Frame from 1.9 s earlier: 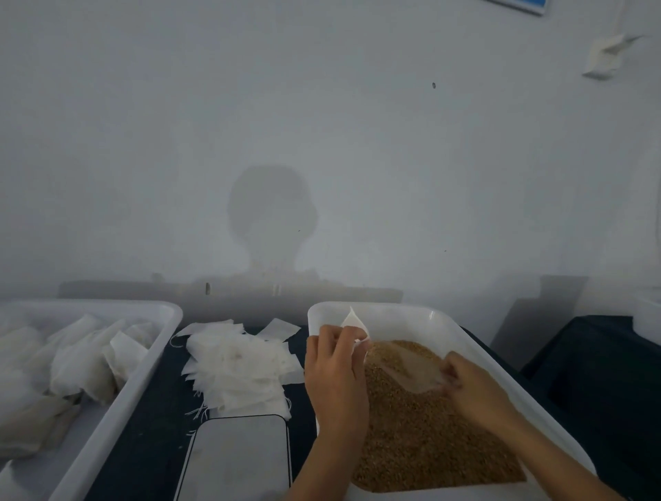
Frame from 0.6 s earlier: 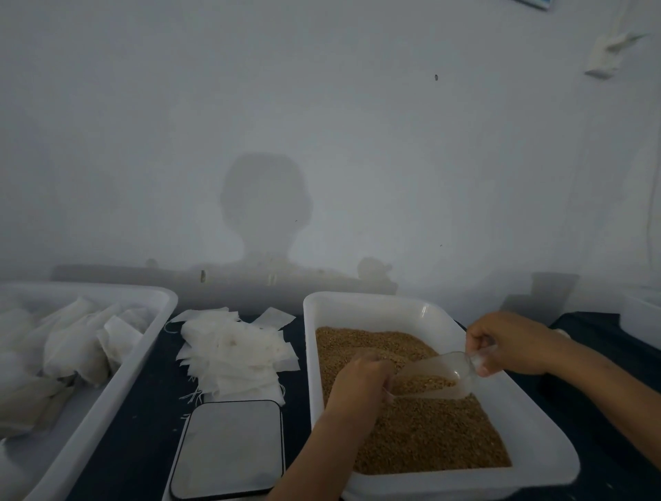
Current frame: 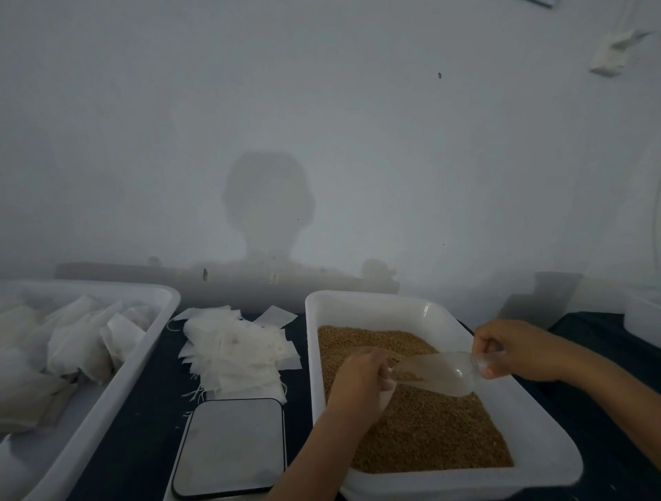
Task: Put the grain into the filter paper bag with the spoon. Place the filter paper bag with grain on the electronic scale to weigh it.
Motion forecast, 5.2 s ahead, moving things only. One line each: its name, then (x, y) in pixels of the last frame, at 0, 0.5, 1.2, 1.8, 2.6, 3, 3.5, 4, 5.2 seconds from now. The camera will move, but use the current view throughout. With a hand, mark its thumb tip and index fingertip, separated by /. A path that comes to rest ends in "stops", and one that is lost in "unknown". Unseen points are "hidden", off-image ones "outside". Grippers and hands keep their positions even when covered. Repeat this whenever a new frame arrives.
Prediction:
clear plastic scoop: (452, 374) (423, 368) (397, 401) stops
white filter paper bag: (386, 395) (379, 383) (386, 377) (358, 342) (239, 414) (239, 420) (239, 425) (239, 425) (190, 379)
left hand: (386, 378)/(386, 382) (379, 355)/(374, 358) (378, 347)/(374, 340) (344, 326)/(331, 349) (228, 400)/(206, 424) (226, 407)/(212, 406) (169, 396)/(173, 382) (162, 399)/(164, 382) (190, 374)/(183, 376)
right hand: (477, 374)/(478, 368) (435, 375)/(442, 381) (395, 360)/(397, 365) (374, 320)/(389, 340) (255, 388)/(255, 395) (257, 402)/(259, 412) (296, 375)/(291, 369) (295, 392)/(286, 377) (207, 357)/(200, 357)

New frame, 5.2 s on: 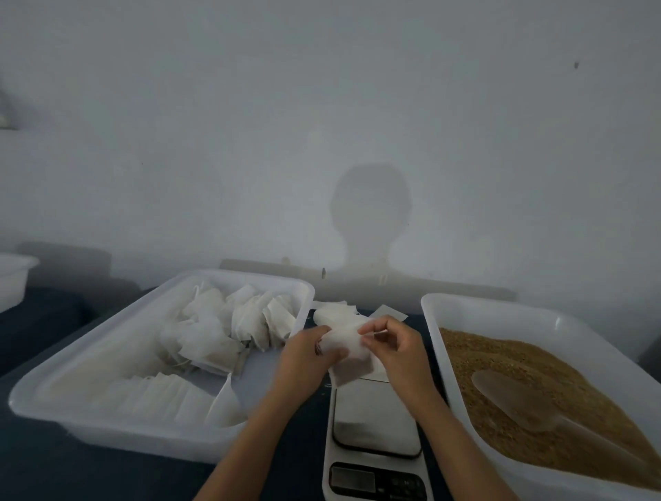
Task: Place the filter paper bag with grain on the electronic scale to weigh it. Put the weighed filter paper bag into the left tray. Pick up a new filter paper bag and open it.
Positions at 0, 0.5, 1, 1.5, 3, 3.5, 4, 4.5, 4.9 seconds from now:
white filter paper bag: (348, 353) (217, 322) (167, 351) (162, 359) hidden hidden hidden hidden hidden
white filter paper bag: hidden hidden hidden hidden (359, 329) (444, 294) (520, 362) (516, 361) (523, 371)
left hand: (345, 350)/(340, 351) (213, 315)/(198, 321) (160, 350)/(159, 346) (137, 346)/(139, 335) (339, 323)/(341, 324) (435, 303)/(434, 301) (524, 330)/(527, 345) (511, 347)/(522, 355) (519, 353)/(530, 369)
right hand: (361, 337)/(358, 336) (226, 295)/(218, 295) (188, 335)/(169, 340) (175, 354)/(153, 349) (375, 323)/(372, 332) (460, 286)/(467, 294) (520, 343)/(524, 357) (532, 345)/(519, 362) (523, 349)/(523, 365)

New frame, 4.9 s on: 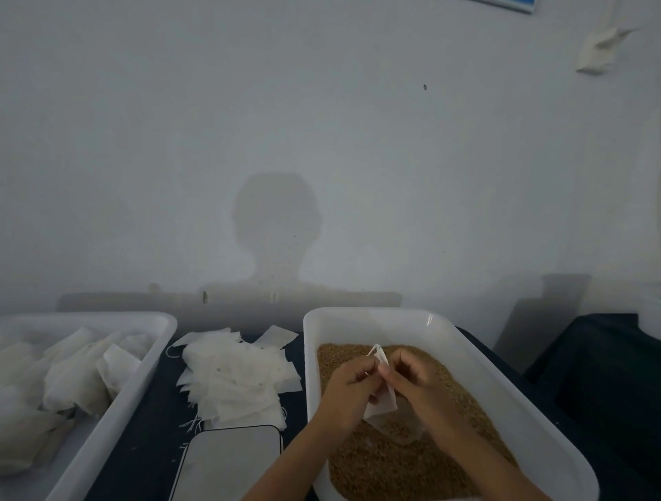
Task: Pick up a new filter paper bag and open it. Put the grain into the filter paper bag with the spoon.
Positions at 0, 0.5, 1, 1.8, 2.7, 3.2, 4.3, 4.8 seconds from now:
clear plastic scoop: (405, 427) (405, 427) (405, 427) (412, 424) (390, 404) (420, 377) (432, 377) (434, 381)
white filter paper bag: (381, 388) (385, 391) (395, 409) (384, 395) (357, 374) (363, 383) (376, 389) (374, 396)
left hand: (379, 368)/(389, 383) (369, 378)/(366, 386) (410, 396)/(392, 391) (370, 365)/(368, 357) (353, 374)/(360, 361) (348, 386)/(359, 371) (372, 393)/(373, 390) (368, 387)/(370, 386)
right hand: (378, 366)/(381, 382) (393, 373)/(400, 386) (401, 384)/(404, 393) (419, 421)/(429, 398) (395, 397)/(405, 405) (440, 391)/(455, 391) (459, 378)/(468, 364) (463, 385)/(470, 371)

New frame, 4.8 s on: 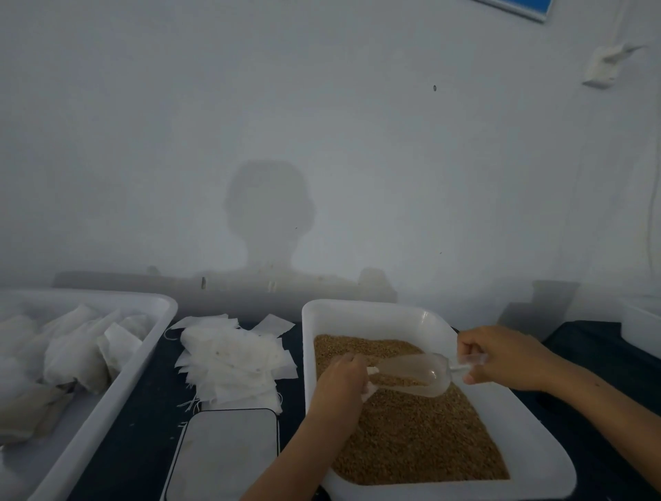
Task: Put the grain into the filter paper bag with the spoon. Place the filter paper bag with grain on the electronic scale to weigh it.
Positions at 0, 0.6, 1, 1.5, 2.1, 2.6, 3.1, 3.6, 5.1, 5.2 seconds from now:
clear plastic scoop: (430, 374) (415, 375) (387, 399) (381, 401) (372, 403) stops
white filter paper bag: (370, 386) (361, 383) (360, 386) (366, 388) (323, 349) (232, 415) (231, 429) (233, 432) (164, 408) (129, 398)
left hand: (364, 377)/(367, 376) (338, 361)/(350, 361) (343, 354)/(350, 359) (347, 355)/(355, 360) (301, 339)/(296, 339) (207, 403)/(202, 413) (208, 415)/(204, 409) (148, 417)/(158, 410) (180, 411)/(161, 410) (147, 392)/(129, 390)
right hand: (457, 379)/(465, 366) (425, 387)/(428, 388) (397, 406)/(404, 387) (370, 390)/(367, 377) (338, 345)/(333, 346) (248, 402)/(248, 413) (253, 414)/(252, 417) (278, 418)/(277, 399) (183, 386)/(169, 384) (141, 368)/(121, 367)

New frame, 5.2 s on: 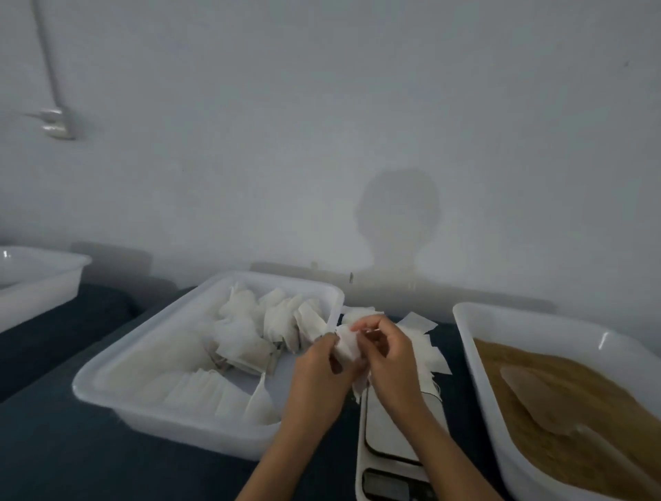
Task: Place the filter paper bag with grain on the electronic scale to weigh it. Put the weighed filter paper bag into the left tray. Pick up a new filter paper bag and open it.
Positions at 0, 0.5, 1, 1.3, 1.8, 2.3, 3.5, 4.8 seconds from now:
white filter paper bag: (351, 356) (230, 317) (213, 351) (206, 357) hidden hidden hidden hidden
white filter paper bag: hidden hidden hidden hidden hidden (389, 344) (576, 394) (573, 412)
left hand: (362, 355)/(348, 351) (228, 315)/(209, 317) (208, 357)/(195, 353) (189, 362)/(188, 351) (240, 300)/(241, 301) (311, 313)/(315, 314) (548, 348)/(545, 362) (579, 377)/(588, 394)
right hand: (357, 336)/(350, 332) (248, 303)/(235, 302) (240, 347)/(220, 356) (229, 360)/(214, 366) (316, 315)/(301, 311) (387, 346)/(392, 340) (578, 372)/(587, 380) (570, 375)/(565, 389)

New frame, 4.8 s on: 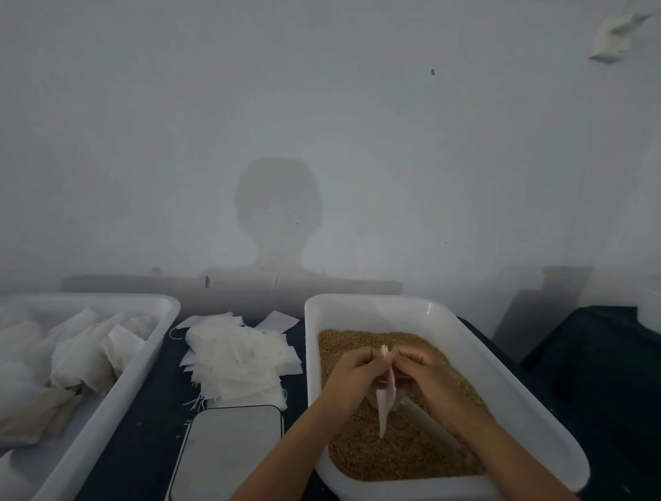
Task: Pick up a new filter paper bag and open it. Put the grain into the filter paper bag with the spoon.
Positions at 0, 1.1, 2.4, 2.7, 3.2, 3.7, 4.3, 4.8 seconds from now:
clear plastic scoop: (406, 405) (406, 405) (416, 402) (396, 425) (442, 400) (443, 374) (439, 350) (441, 333)
white filter paper bag: (385, 393) (391, 381) (358, 342) (362, 349) (361, 364) (382, 398) (382, 402) (374, 394)
left hand: (391, 357)/(394, 373) (386, 364)/(381, 371) (364, 358)/(368, 354) (353, 354)/(366, 342) (352, 363)/(362, 349) (380, 382)/(380, 367) (380, 379)/(379, 365) (371, 363)/(372, 365)
right hand: (386, 356)/(378, 372) (393, 366)/(404, 385) (439, 378)/(435, 377) (418, 411)/(411, 400) (483, 409)/(481, 400) (480, 381)/(480, 375) (471, 337)/(465, 329) (490, 326)/(472, 320)

